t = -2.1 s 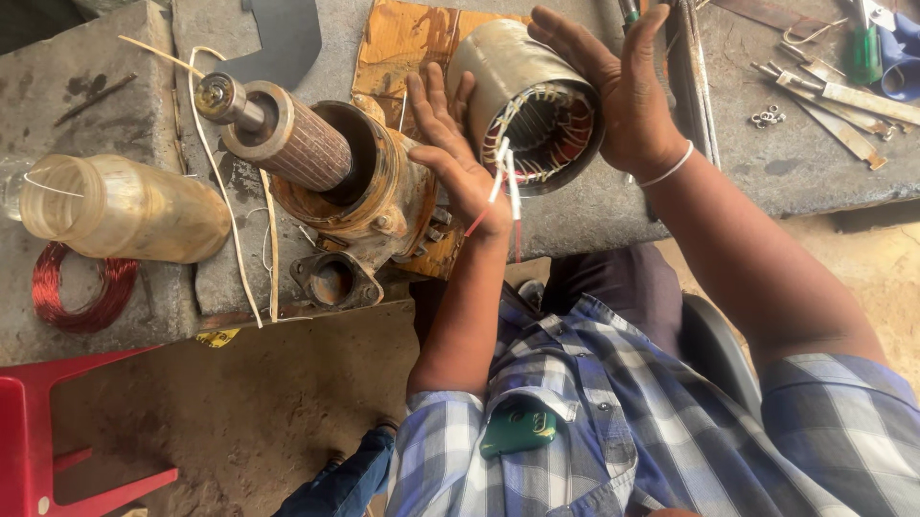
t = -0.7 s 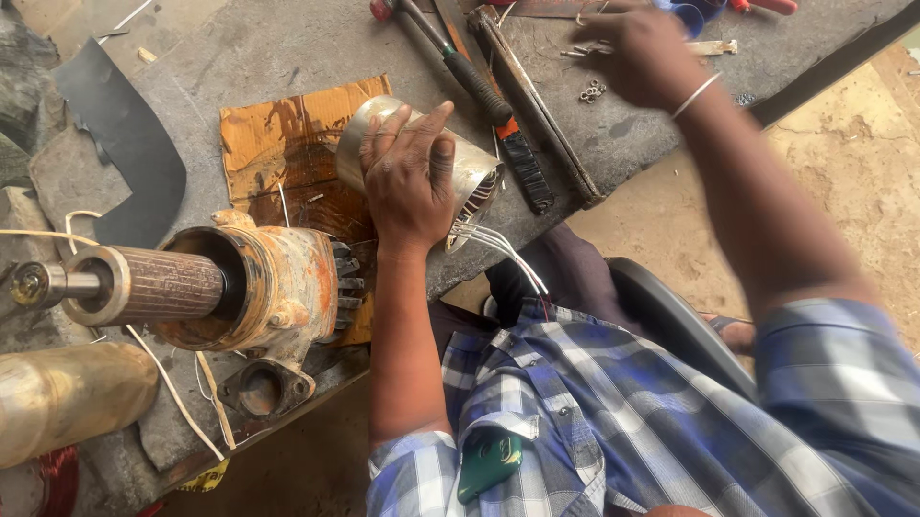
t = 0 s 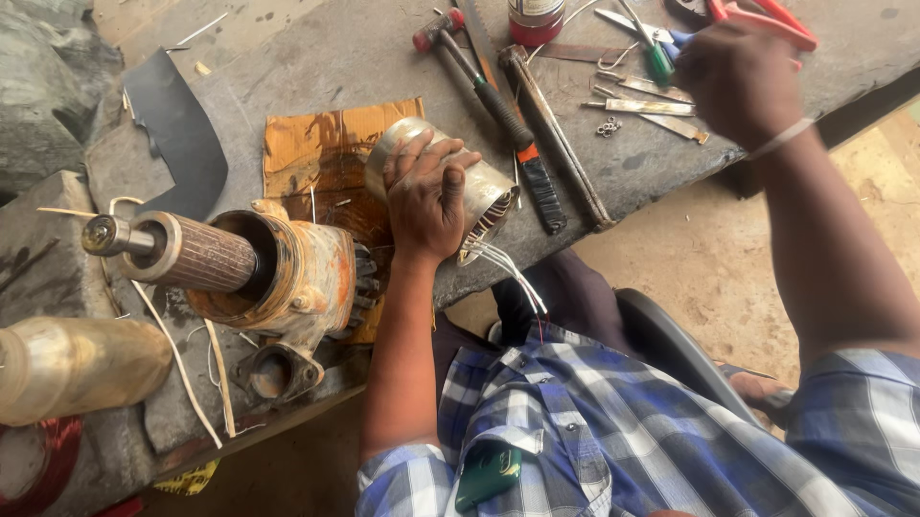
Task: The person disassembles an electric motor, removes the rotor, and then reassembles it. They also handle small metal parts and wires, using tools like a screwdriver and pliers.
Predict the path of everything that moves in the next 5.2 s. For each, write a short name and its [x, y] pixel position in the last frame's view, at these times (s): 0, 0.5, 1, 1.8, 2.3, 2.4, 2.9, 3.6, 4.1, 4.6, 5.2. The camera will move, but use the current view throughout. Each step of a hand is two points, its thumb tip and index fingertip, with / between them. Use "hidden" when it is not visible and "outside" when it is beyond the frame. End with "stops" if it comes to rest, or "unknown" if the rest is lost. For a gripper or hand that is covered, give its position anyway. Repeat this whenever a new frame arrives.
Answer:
cylindrical motor stator with copper windings: [443, 184] [445, 177] [448, 177] [437, 175] [433, 172] [422, 171] [413, 171] [409, 176] stops
flat metal file: hidden [640, 201] [639, 204] [596, 215] [580, 224] [579, 213] [514, 189] [485, 189] [478, 182] [466, 184] [452, 160]
left hand: [458, 168]/[479, 154] [491, 177]/[491, 161] [475, 155]/[476, 141] [492, 212]/[491, 179] [484, 192]/[479, 168] [452, 180]/[450, 157] [402, 176]/[402, 160] unknown
right hand: [689, 59]/[683, 64] [705, 172]/[687, 177] [707, 184]/[696, 207] [648, 224]/[656, 234] [617, 247]/[629, 247] [620, 239]/[634, 240] [560, 229]/[585, 220] [492, 216]/[509, 207] [487, 211]/[503, 200] [470, 209]/[483, 197] [464, 175]/[462, 157]

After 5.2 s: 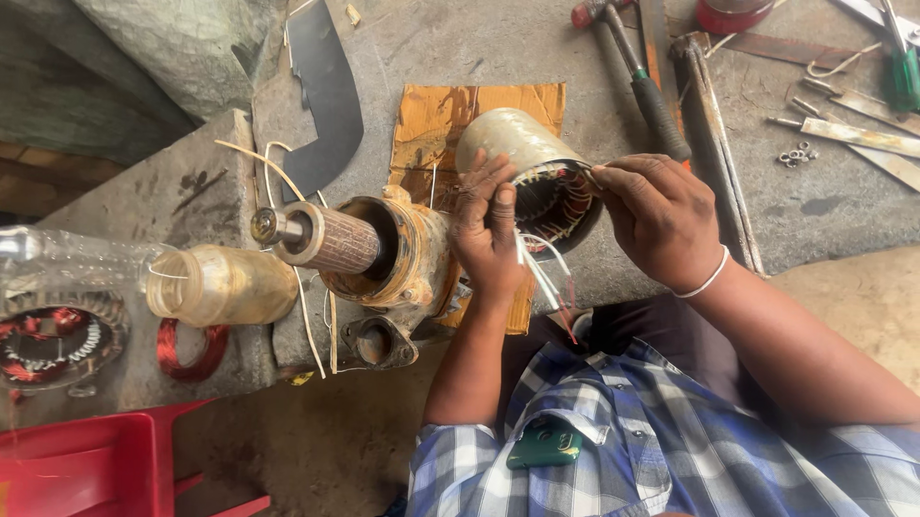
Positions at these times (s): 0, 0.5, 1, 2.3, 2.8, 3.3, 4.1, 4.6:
flat metal file: [586, 169] [584, 176] [584, 178] [581, 156] [802, 126] [790, 177] [780, 171] [780, 171]
green-handled screwdriver: [901, 60] [901, 60] [901, 60] [901, 60] [901, 60] [901, 60] outside [642, 236]
left hand: [509, 186]/[515, 170] [511, 196]/[517, 180] [510, 210]/[517, 194] [491, 157]/[496, 140] [490, 154]/[494, 138] [477, 153]/[481, 139] [487, 184]/[492, 167] [488, 185]/[492, 168]
right hand: [596, 187]/[599, 169] [597, 190]/[603, 178] [584, 194]/[585, 180] [590, 165]/[602, 162] outside [849, 212]/[863, 223] [906, 64]/outside [667, 262]/[633, 222]

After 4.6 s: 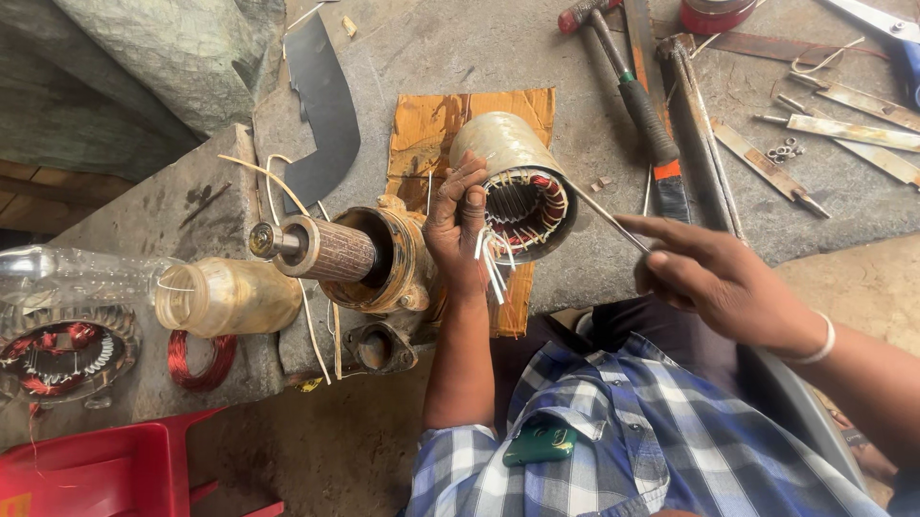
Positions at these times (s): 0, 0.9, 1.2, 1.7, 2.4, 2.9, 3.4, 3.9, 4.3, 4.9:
green-handled screwdriver: [630, 237] [582, 220] [579, 219] [545, 207] [553, 229] [532, 204] [551, 207] [546, 214] [648, 252] [572, 238]
left hand: [481, 191]/[484, 174] [488, 200]/[492, 182] [488, 198]/[495, 184] [474, 203]/[479, 187] [481, 208]/[487, 192] [467, 199]/[471, 183] [454, 198]/[456, 181] [463, 209]/[468, 193] [452, 183]/[460, 164] [466, 147]/[481, 123]
right hand: [660, 261]/[625, 222] [573, 223]/[556, 194] [575, 220]/[571, 200] [542, 245]/[545, 240] [556, 242]/[554, 236] [544, 251]/[540, 245] [566, 234]/[566, 229] [549, 252]/[547, 247] [648, 294]/[648, 246] [670, 215]/[691, 194]

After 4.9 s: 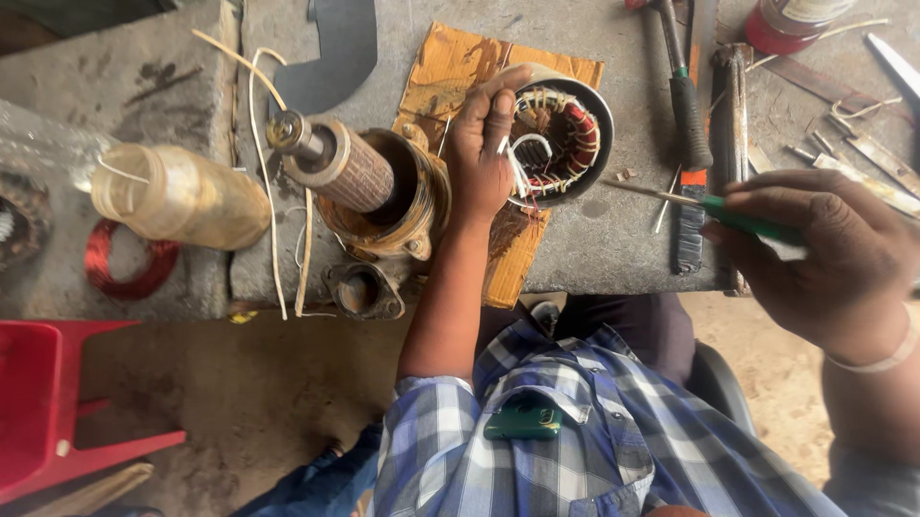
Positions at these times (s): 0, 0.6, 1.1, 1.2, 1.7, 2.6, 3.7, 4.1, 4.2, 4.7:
green-handled screwdriver: [712, 210] [623, 201] [594, 184] [593, 180] [594, 181] [595, 183] [604, 182] [608, 182] [605, 180] hidden
left hand: [505, 98]/[525, 76] [512, 88]/[536, 66] [512, 79]/[542, 59] [512, 77]/[542, 57] [516, 81]/[547, 62] [517, 87]/[546, 66] [516, 86]/[544, 64] [511, 87]/[540, 63] [514, 87]/[542, 63] [514, 94]/[546, 75]
right hand: [709, 220]/[743, 203] [641, 230]/[651, 220] [588, 197]/[609, 182] [594, 181]/[605, 172] [576, 174]/[568, 154] [625, 158]/[616, 153] [621, 147]/[605, 182] [724, 186]/[674, 214] [720, 183]/[673, 209] [641, 131]/[622, 171]

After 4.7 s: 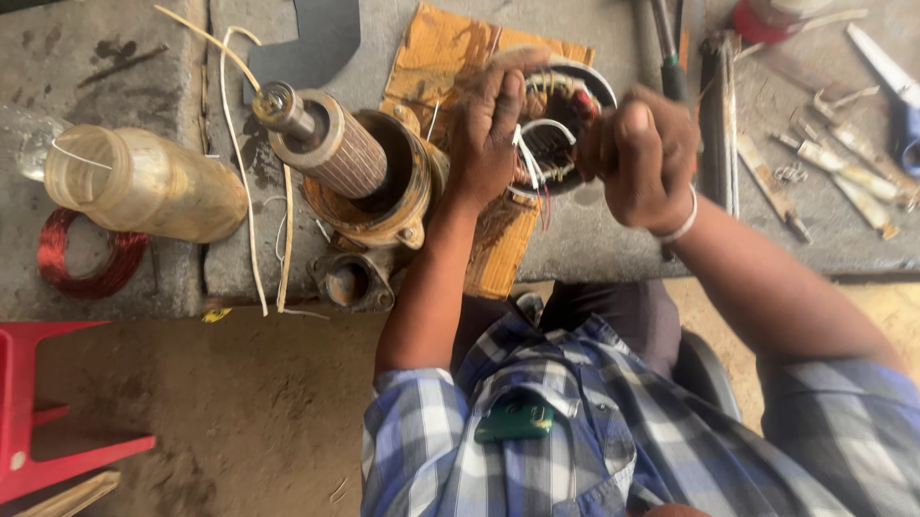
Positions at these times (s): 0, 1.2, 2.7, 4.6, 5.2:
cylindrical motor stator with copper windings: [553, 121] [527, 133] [534, 136] hidden [543, 143]
green-handled screwdriver: hidden hidden [574, 220] hidden [547, 224]
left hand: [508, 78]/[539, 60] [494, 75]/[509, 55] [488, 88]/[513, 70] [554, 56]/[556, 42] [539, 81]/[538, 69]
right hand: [642, 116]/[619, 157] [566, 195]/[564, 75] [798, 298]/[675, 282] [612, 259]/[621, 250] [648, 276]/[616, 287]

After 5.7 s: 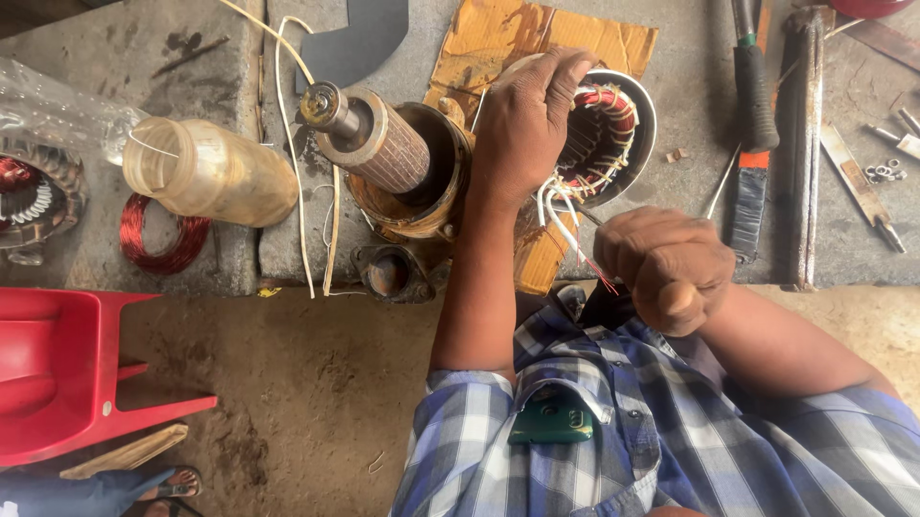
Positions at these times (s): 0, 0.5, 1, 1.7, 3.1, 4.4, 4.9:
green-handled screwdriver: [592, 218] [595, 213] [598, 207] [604, 240] hidden [634, 222] hidden
left hand: [581, 62]/[582, 52] [576, 61]/[578, 57] [569, 57]/[579, 50] [568, 60]/[574, 52] [560, 67]/[572, 61] [562, 68]/[576, 64] [511, 41]/[591, 63]
right hand: [688, 297]/[661, 298] [675, 195]/[640, 244] [681, 216]/[648, 251] [679, 342]/[659, 333] [734, 149]/[675, 208] [749, 211]/[683, 241] [625, 146]/[644, 103]

